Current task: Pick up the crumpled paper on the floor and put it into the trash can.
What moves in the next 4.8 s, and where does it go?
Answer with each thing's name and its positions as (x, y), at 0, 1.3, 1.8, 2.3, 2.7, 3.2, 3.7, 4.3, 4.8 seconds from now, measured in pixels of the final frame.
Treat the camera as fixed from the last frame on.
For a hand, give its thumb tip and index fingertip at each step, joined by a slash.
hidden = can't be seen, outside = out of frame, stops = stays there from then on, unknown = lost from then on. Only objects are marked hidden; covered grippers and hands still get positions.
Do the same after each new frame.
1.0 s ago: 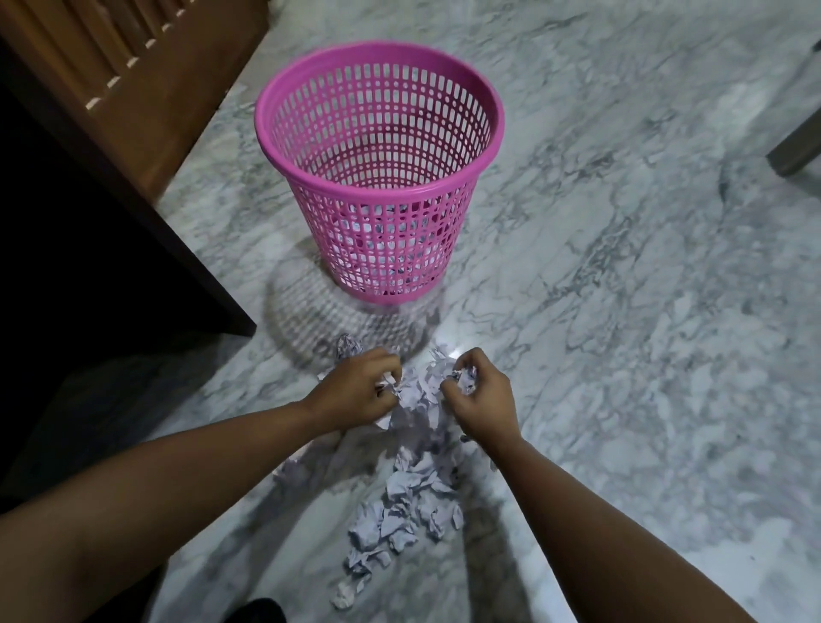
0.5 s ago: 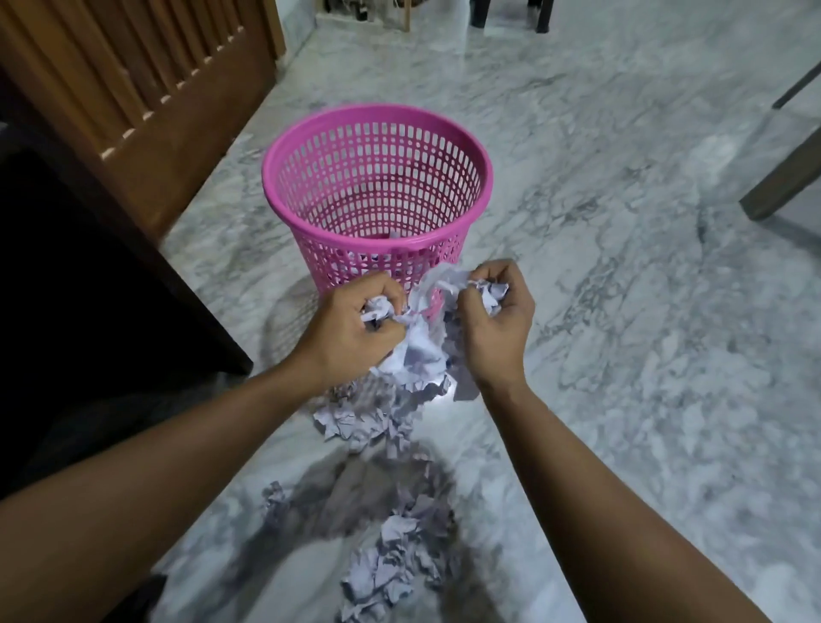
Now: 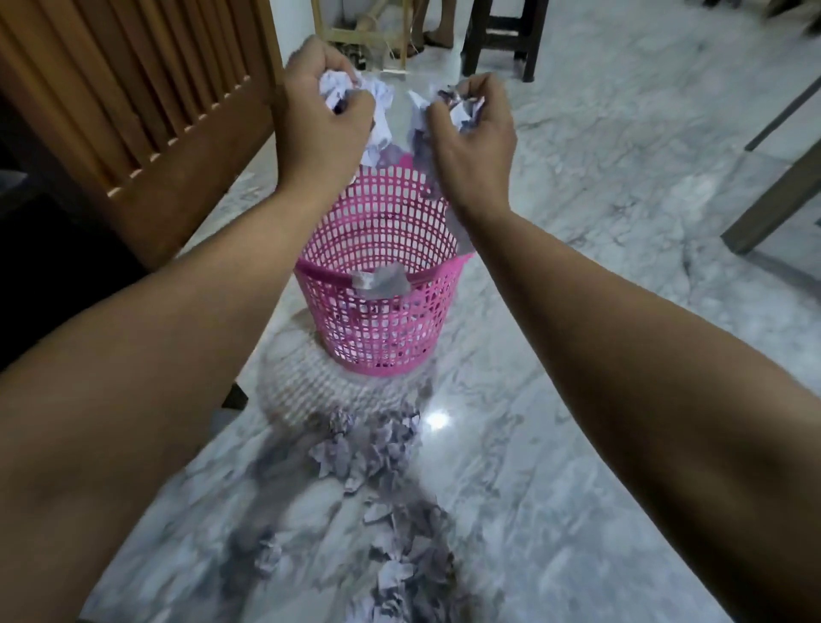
bunch of crumpled white paper: (349, 452) (354, 465) (307, 517) (353, 517) (367, 512) (354, 469) (331, 163) hidden hidden
bunch of crumpled white paper: (395, 437) (386, 433) (381, 471) (383, 483) (390, 506) (428, 461) (421, 156) hidden hidden
left hand: (355, 96)/(350, 91) (353, 476)/(359, 412) (272, 621)/(309, 492) (361, 558)/(367, 480) (357, 521)/(367, 490) (352, 477)/(350, 467) (341, 175)/(330, 167) (365, 326)/(365, 308) outside/(356, 602)
right hand: (436, 108)/(453, 111) (391, 427)/(401, 378) (384, 513)/(394, 445) (380, 583)/(383, 501) (397, 520)/(391, 496) (424, 469)/(433, 466) (416, 168)/(436, 151) (485, 283)/(474, 274) outside/(408, 547)

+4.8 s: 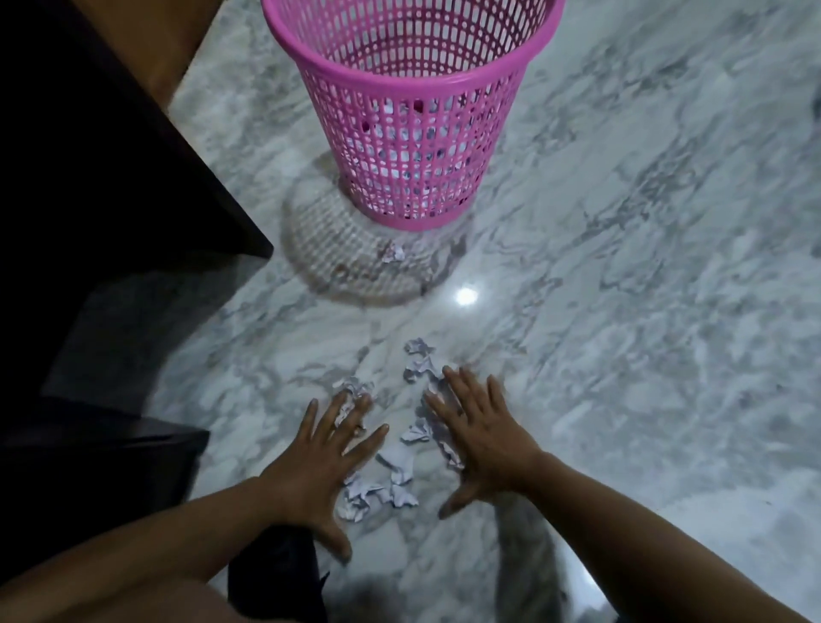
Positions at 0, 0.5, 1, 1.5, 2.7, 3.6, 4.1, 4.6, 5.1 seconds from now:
bunch of crumpled paper scraps: (359, 482) (383, 385) (379, 366) (345, 412) (341, 374) (338, 348) (355, 335) (372, 323) (388, 311)
bunch of crumpled paper scraps: (439, 434) (416, 349) (428, 339) (462, 420) (419, 378) (420, 339) (399, 356) (395, 354) (419, 343)
small crumpled paper ball: (391, 253) (391, 253) (391, 253) (391, 253) (391, 253) (391, 253) (391, 253) (395, 274) (394, 325)
small white paper scrap: (417, 347) (417, 347) (417, 347) (417, 347) (417, 347) (417, 347) (379, 310) hidden hidden
small white paper scrap: hidden hidden (411, 356) (404, 361) (407, 357) (396, 361) (404, 375) hidden hidden
left hand: (355, 556)/(382, 426) (398, 425)/(384, 349) (378, 386)/(383, 374) (347, 432)/(359, 391) (347, 377)/(346, 372) (344, 356)/(348, 349) (384, 336)/(399, 320) (396, 274)/(396, 259) (394, 331)/(393, 320)
right hand: (441, 510)/(432, 388) (401, 416)/(409, 350) (429, 356)/(438, 355) (458, 468)/(464, 418) (415, 379)/(427, 385) (420, 355)/(420, 351) (399, 377)/(392, 358) (397, 370)/(398, 355) (420, 359)/(424, 357)

